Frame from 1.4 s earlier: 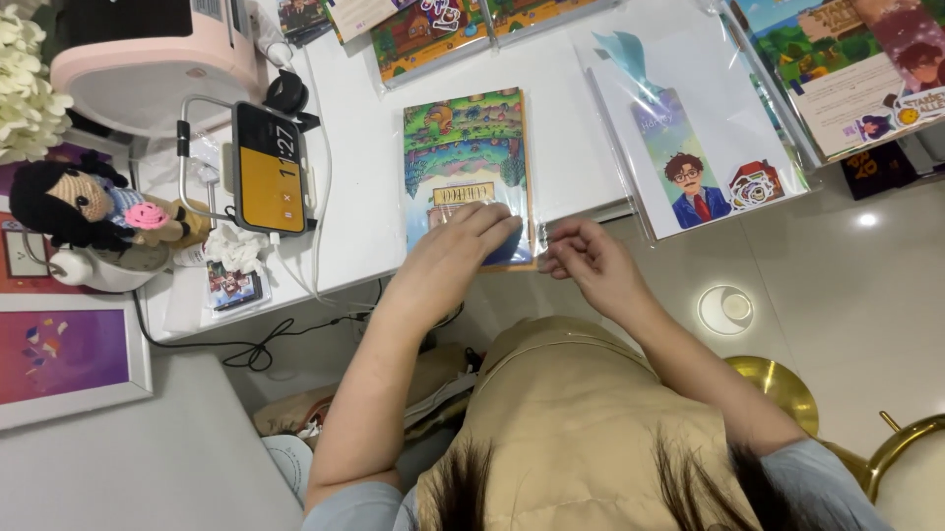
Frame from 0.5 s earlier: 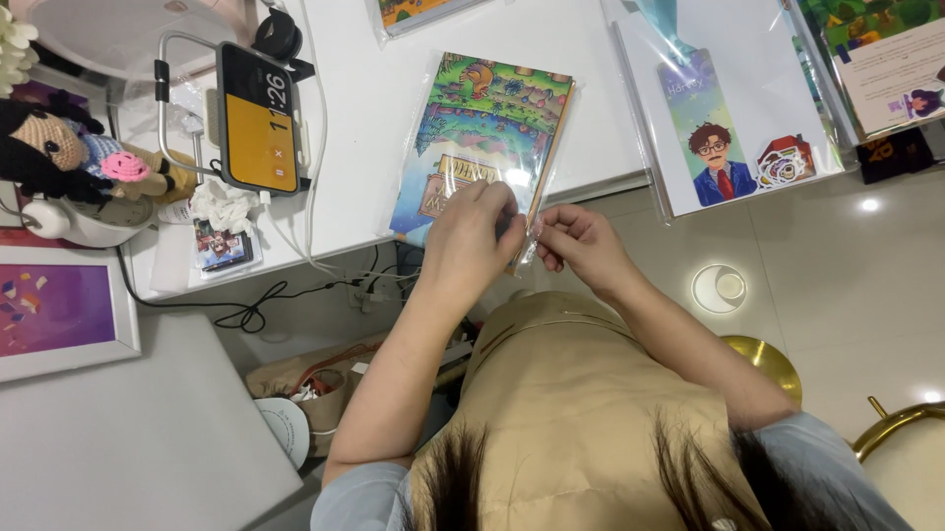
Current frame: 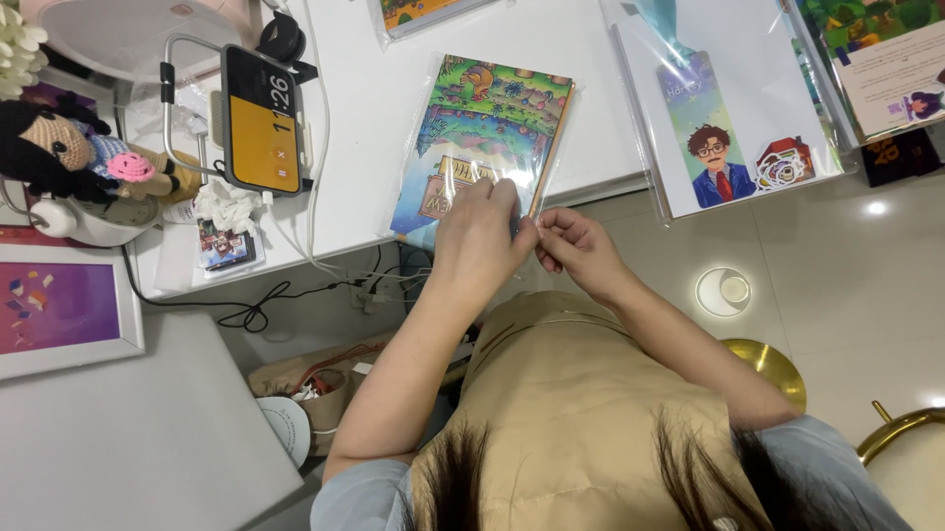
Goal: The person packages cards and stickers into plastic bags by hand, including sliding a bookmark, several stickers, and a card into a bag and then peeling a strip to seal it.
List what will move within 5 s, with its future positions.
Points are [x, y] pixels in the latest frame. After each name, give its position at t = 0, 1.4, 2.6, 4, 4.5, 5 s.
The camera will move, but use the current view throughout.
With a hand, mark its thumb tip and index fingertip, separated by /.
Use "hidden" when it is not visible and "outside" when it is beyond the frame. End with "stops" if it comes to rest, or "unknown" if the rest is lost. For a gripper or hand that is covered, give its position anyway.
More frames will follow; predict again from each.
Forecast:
clear plastic bag of illustrated cards, bookmark and stickers: [484, 159] [475, 158] [486, 159] [498, 148] [498, 161] [474, 142]
left hand: [524, 224]/[508, 219] [412, 256]/[435, 236] [468, 240]/[475, 240] [457, 247]/[467, 246] [496, 239]/[511, 224] [426, 147]/[403, 134]
right hand: [537, 233]/[532, 234] [470, 287]/[461, 232] [478, 222]/[474, 221] [448, 253]/[489, 225] [542, 279]/[544, 222] [594, 231]/[657, 155]

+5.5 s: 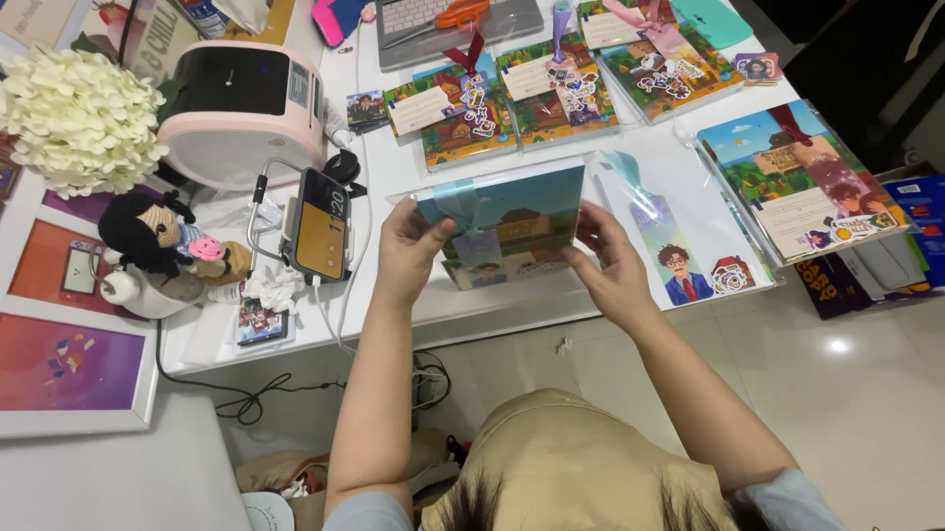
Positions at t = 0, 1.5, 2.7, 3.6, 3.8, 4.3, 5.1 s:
clear plastic bag of illustrated cards, bookmark and stickers: [505, 227] [529, 279] [506, 279] [466, 260] [463, 270] [446, 284] [446, 297]
left hand: [466, 216]/[451, 212] [446, 267]/[483, 286] [461, 281]/[466, 252] [515, 340]/[493, 275] [508, 364]/[496, 293] [440, 354]/[453, 349] [431, 365]/[366, 333]
right hand: [563, 250]/[579, 205] [606, 272]/[570, 263] [595, 299]/[563, 281] [519, 329]/[535, 279] [515, 364]/[524, 295] [509, 291]/[504, 233] [513, 314]/[527, 266]

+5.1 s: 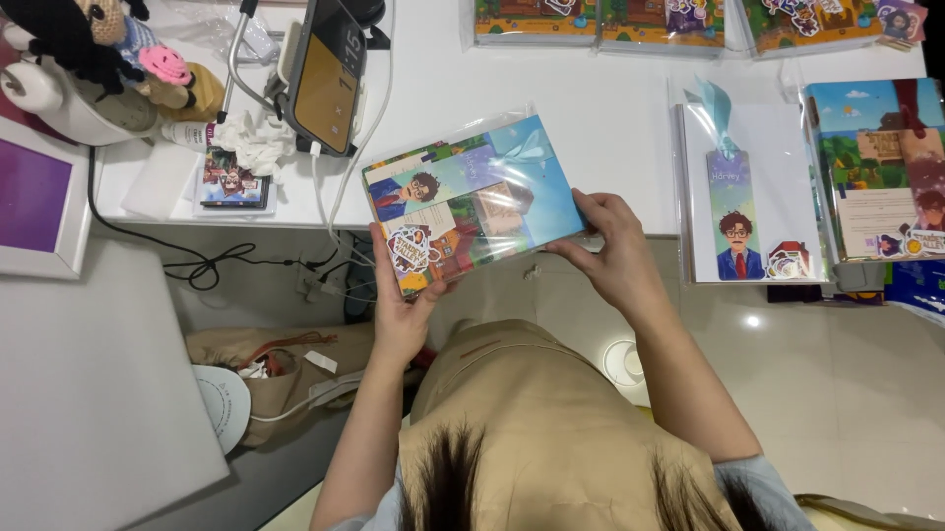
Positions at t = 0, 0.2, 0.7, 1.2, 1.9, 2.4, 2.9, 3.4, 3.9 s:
clear plastic bag of illustrated cards, bookmark and stickers: [472, 207] [472, 203] [484, 202] [492, 199] [545, 195] [558, 112] [545, 132] stops
left hand: [437, 279]/[367, 225] [437, 274]/[366, 223] [432, 275]/[367, 216] [441, 277]/[381, 219] [494, 305]/[444, 242] [477, 160]/[419, 67] [495, 154]/[486, 126] [468, 131]/[461, 64] [487, 112]/[483, 37]
right hand: [546, 245]/[574, 192] [546, 241]/[574, 193] [553, 242]/[582, 197] [572, 235]/[598, 196] [624, 220]/[630, 195] [644, 125]/[658, 71] [699, 103]/[700, 77] [735, 81]/[728, 82] [689, 89]/[692, 82]

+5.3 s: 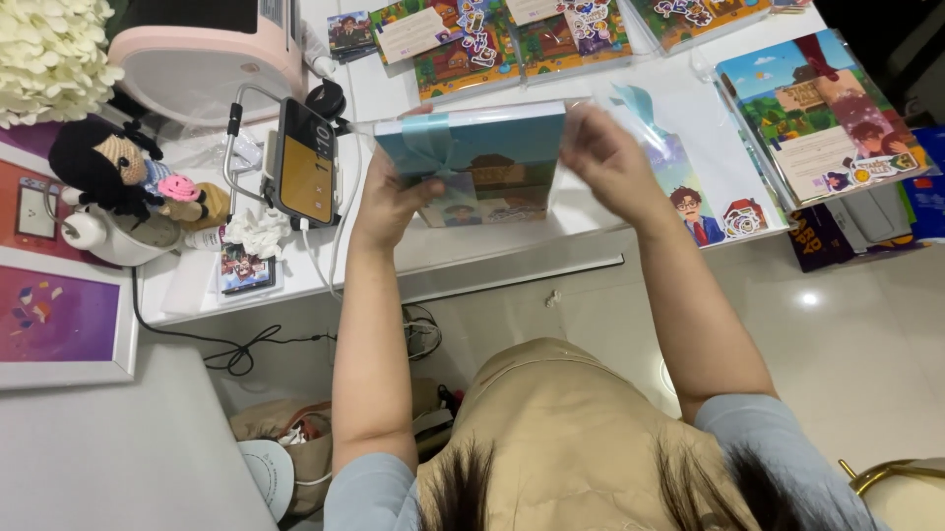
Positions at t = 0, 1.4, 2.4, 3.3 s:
clear plastic bag of illustrated cards, bookmark and stickers: [478, 165] [492, 187] [501, 215] [497, 221]
left hand: [447, 181]/[434, 130] [441, 186]/[480, 170] [456, 238]/[463, 223] [447, 310]/[467, 308]
right hand: [567, 148]/[556, 123] [566, 198]/[543, 177] [602, 232]/[576, 221] [599, 254]/[574, 247]

